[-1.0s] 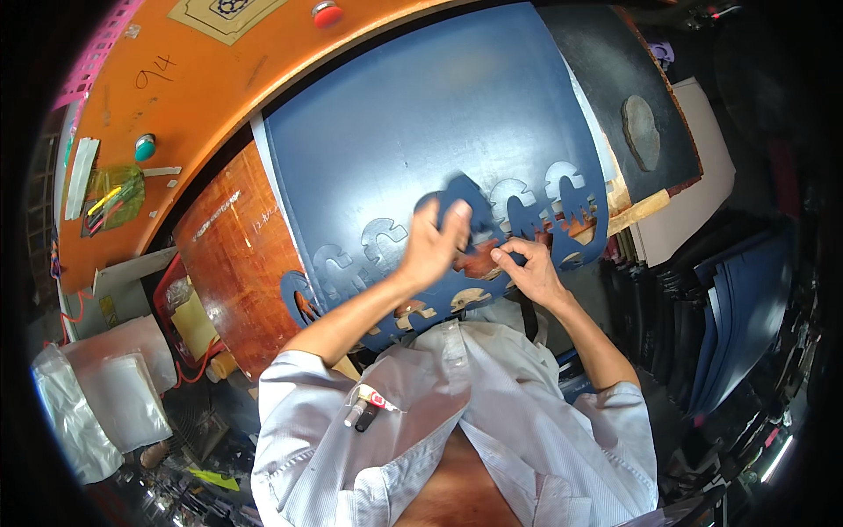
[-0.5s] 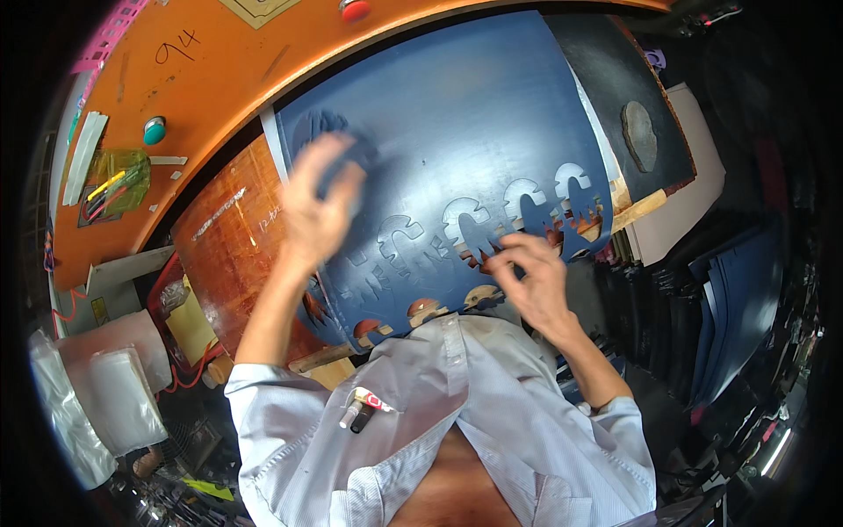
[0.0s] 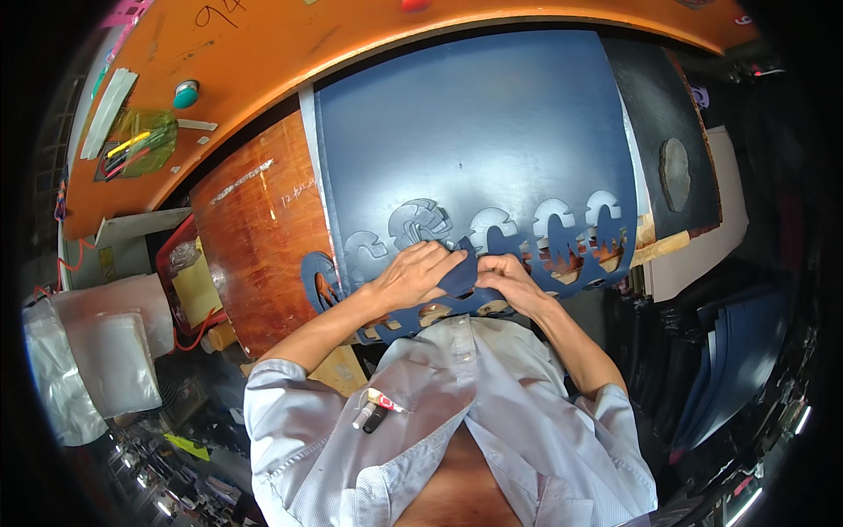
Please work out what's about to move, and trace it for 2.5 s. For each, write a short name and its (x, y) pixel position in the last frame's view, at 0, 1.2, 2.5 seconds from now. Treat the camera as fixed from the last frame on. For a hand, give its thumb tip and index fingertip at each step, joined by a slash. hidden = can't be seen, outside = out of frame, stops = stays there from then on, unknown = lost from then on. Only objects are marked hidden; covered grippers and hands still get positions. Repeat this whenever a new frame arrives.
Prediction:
stack of blue U-shaped cut-out pieces: (435, 241) (390, 263) (329, 310)
left hand: (446, 284)/(453, 246) (404, 304)/(409, 269) (331, 333)/(322, 321)
right hand: (472, 277)/(470, 286) (430, 297)/(427, 298) (350, 288)/(337, 275)

